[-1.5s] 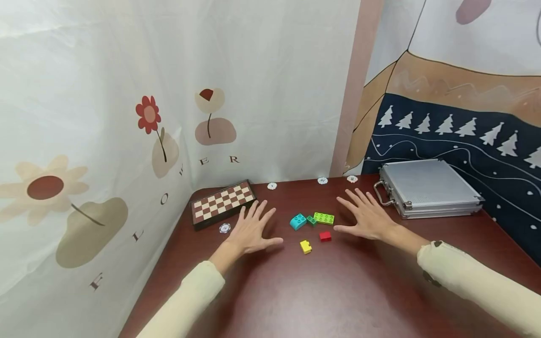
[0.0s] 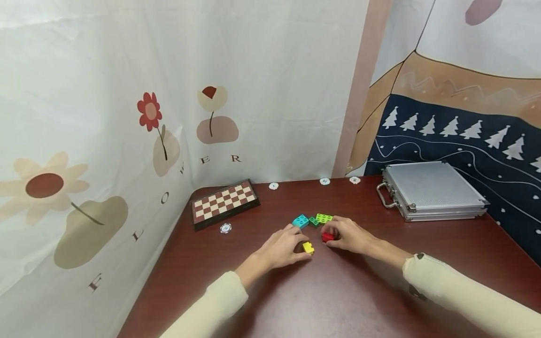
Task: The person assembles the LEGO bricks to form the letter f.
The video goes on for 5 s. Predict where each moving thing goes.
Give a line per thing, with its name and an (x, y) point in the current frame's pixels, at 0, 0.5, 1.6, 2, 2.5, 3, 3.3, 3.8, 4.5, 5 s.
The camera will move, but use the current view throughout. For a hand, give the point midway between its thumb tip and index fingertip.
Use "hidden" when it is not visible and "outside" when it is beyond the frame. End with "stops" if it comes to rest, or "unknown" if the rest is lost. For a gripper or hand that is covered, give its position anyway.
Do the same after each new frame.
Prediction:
red LEGO brick: (327, 238) (327, 240) (310, 240) (306, 242) stops
right hand: (317, 240) (318, 242) (299, 244) (295, 244) (295, 246) (296, 246) (303, 236) (320, 220) stops

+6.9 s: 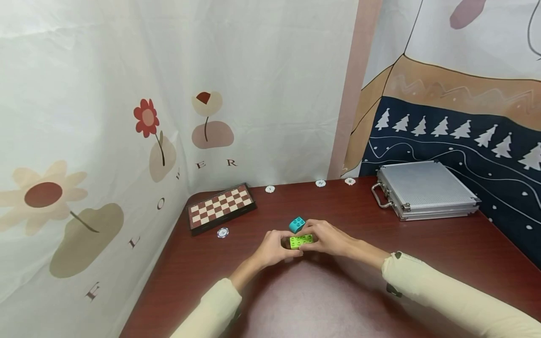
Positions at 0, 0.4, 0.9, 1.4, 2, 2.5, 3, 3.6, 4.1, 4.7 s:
small dark green LEGO brick: hidden hidden hidden hidden hidden hidden (311, 224) (313, 226) (312, 222) (301, 231)
right hand: (290, 245) (290, 245) (290, 244) (289, 244) (290, 245) (296, 231) (304, 222) (304, 228) (303, 224) (292, 235)

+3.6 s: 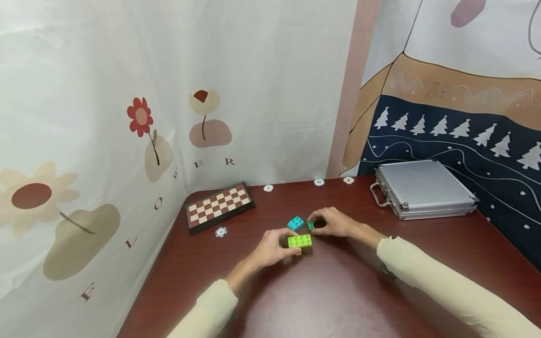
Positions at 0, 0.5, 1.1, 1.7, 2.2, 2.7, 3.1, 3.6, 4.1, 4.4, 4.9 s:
small dark green LEGO brick: (311, 226) (310, 222) (300, 231) (296, 238) stops
turquoise LEGO brick: (296, 223) (296, 223) (296, 223) (296, 223) (296, 223) (296, 223) (296, 223) (296, 223) (297, 224) (300, 223) (309, 224)
right hand: (303, 228) (301, 224) (291, 235) (287, 241) (287, 241) (288, 242) (287, 242) (295, 225) (291, 225) (297, 225) (305, 227)

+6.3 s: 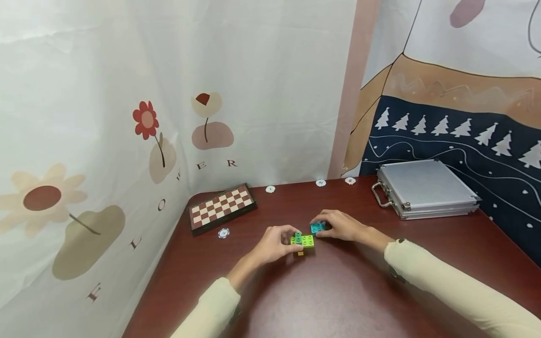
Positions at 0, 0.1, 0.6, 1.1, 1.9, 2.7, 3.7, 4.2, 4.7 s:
yellow LEGO brick: (301, 253) (300, 253) (300, 254) (301, 254) (301, 253) (300, 253) (301, 254) (305, 254) (311, 248)
long lime green LEGO brick: (303, 241) (302, 241) (302, 242) (302, 241) (302, 243) (301, 243) (301, 243) (306, 241) (311, 235)
small dark green LEGO brick: (298, 238) (299, 237) (298, 238) (298, 238) (299, 238) (298, 240) (302, 238) (304, 237) (310, 230)
turquoise LEGO brick: (317, 228) (317, 228) (318, 222) (314, 221) (305, 229) (302, 233) (303, 234) (308, 230) (315, 223)
left hand: (295, 241) (295, 241) (295, 242) (295, 242) (294, 242) (294, 243) (295, 243) (299, 236) (304, 229)
right hand: (306, 231) (306, 231) (306, 224) (302, 223) (292, 233) (290, 236) (290, 238) (296, 233) (308, 226)

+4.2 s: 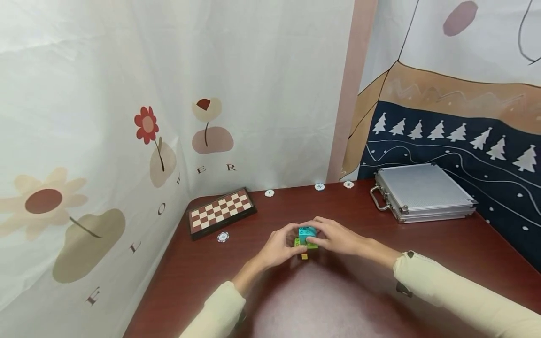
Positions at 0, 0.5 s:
right hand: (295, 235) (307, 229)

